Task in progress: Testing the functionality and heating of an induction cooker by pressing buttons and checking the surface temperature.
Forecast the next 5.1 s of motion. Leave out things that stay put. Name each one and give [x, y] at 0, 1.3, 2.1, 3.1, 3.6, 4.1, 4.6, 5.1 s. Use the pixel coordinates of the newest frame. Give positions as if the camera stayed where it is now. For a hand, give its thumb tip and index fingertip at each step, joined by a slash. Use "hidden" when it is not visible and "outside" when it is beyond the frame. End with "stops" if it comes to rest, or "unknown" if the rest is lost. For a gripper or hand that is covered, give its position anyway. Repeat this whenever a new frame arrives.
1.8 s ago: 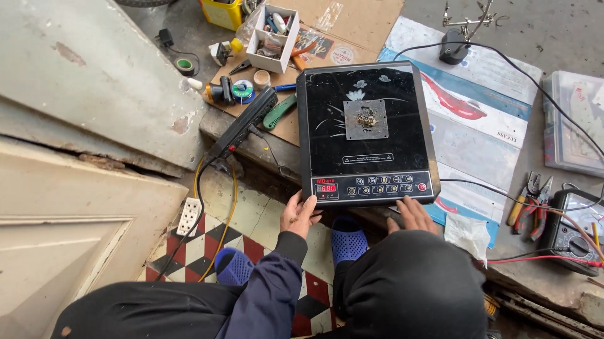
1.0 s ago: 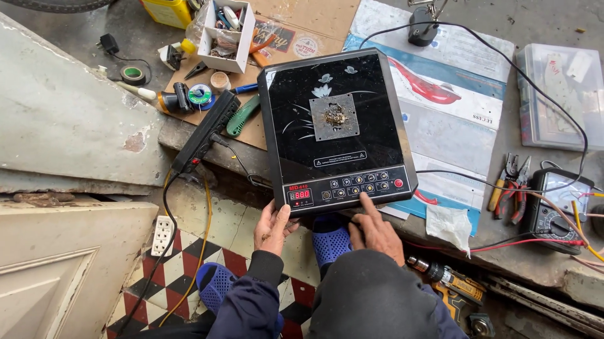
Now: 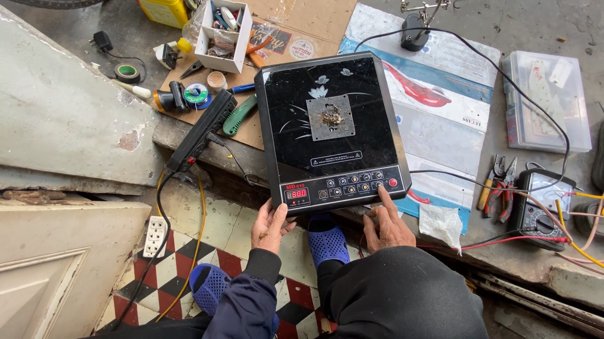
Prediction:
right hand: [367, 219]/[372, 219] [362, 218]/[369, 216] [361, 221]/[370, 217] [339, 228]/[346, 222] [324, 223]/[331, 218] stops

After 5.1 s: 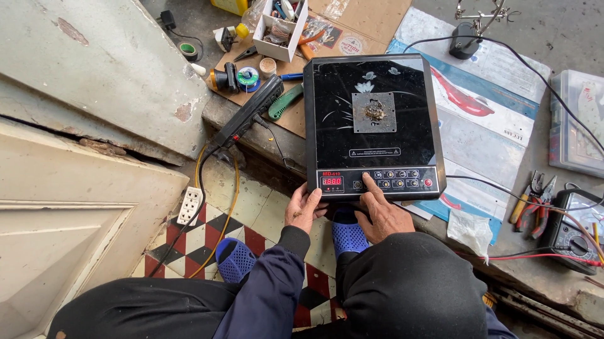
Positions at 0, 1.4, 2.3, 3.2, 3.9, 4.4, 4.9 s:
right hand: [357, 217]/[363, 208] [382, 220]/[390, 215] [378, 222]/[385, 219] [366, 210]/[369, 207] [363, 210]/[368, 204] [365, 213]/[368, 206] [410, 217]/[415, 212]

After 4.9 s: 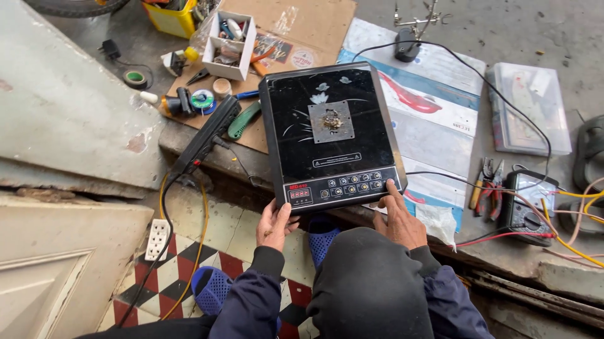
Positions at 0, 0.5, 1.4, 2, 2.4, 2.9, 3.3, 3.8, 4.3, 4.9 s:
left hand: [289, 205]/[278, 199] [290, 204]/[280, 199] [290, 204]/[280, 199] [289, 203]/[279, 198] [288, 203]/[278, 196] [270, 178]/[262, 174] [278, 153]/[264, 149] [322, 146]/[318, 127] [329, 150]/[324, 130] [333, 151]/[324, 129]
right hand: [375, 218]/[379, 213] [341, 217]/[344, 212] [383, 215]/[384, 210] [310, 216]/[308, 208] [339, 201]/[330, 181] [388, 143]/[398, 139] [343, 140]/[343, 113] [349, 143]/[350, 113] [346, 148]/[345, 117] [346, 148]/[343, 118]

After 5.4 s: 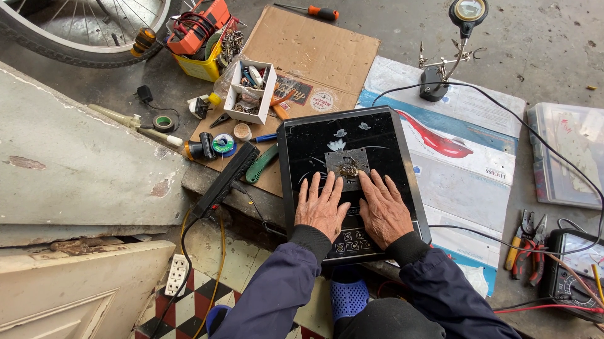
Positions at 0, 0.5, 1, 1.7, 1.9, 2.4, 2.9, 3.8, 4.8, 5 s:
left hand: [349, 204]/[340, 180] [349, 205]/[340, 181] [348, 206]/[341, 181] [347, 210]/[340, 183] [346, 212]/[339, 185] [299, 259]/[285, 240] [294, 256]/[290, 244] [303, 254]/[288, 243] stops
right hand: [363, 202]/[359, 173] [354, 185]/[352, 154] [351, 178]/[345, 146] [336, 183]/[333, 157] [331, 185]/[331, 161] [327, 192]/[332, 159] [329, 202]/[339, 168] [421, 237]/[429, 226] [422, 241]/[425, 229] [422, 241]/[424, 228]

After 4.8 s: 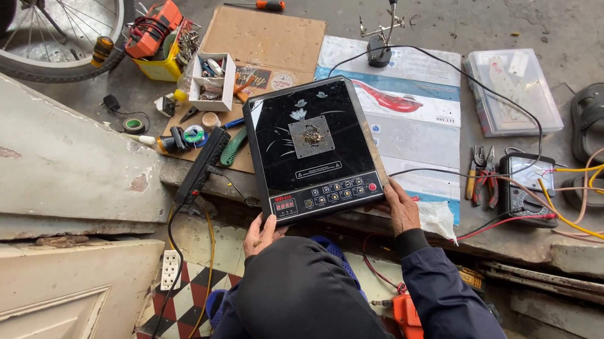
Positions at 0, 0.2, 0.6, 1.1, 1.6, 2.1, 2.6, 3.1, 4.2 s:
right hand: [385, 185]/[387, 177] [385, 185]/[386, 176] [383, 184]/[386, 179] [388, 186]/[385, 183] [387, 185]/[382, 187] [387, 185]/[382, 189] [387, 184]/[382, 188] [384, 185]/[379, 182] [377, 209]/[377, 187]

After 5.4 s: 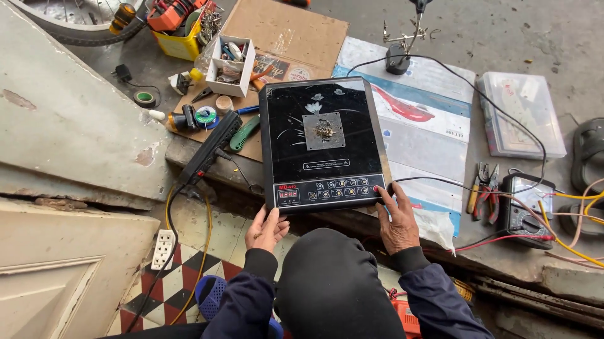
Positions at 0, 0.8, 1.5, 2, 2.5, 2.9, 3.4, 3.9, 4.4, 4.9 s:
right hand: [379, 205]/[379, 186] [378, 204]/[376, 188] [373, 210]/[375, 188] [373, 209]/[374, 189] [334, 224]/[336, 209] [315, 216]/[322, 207] stops

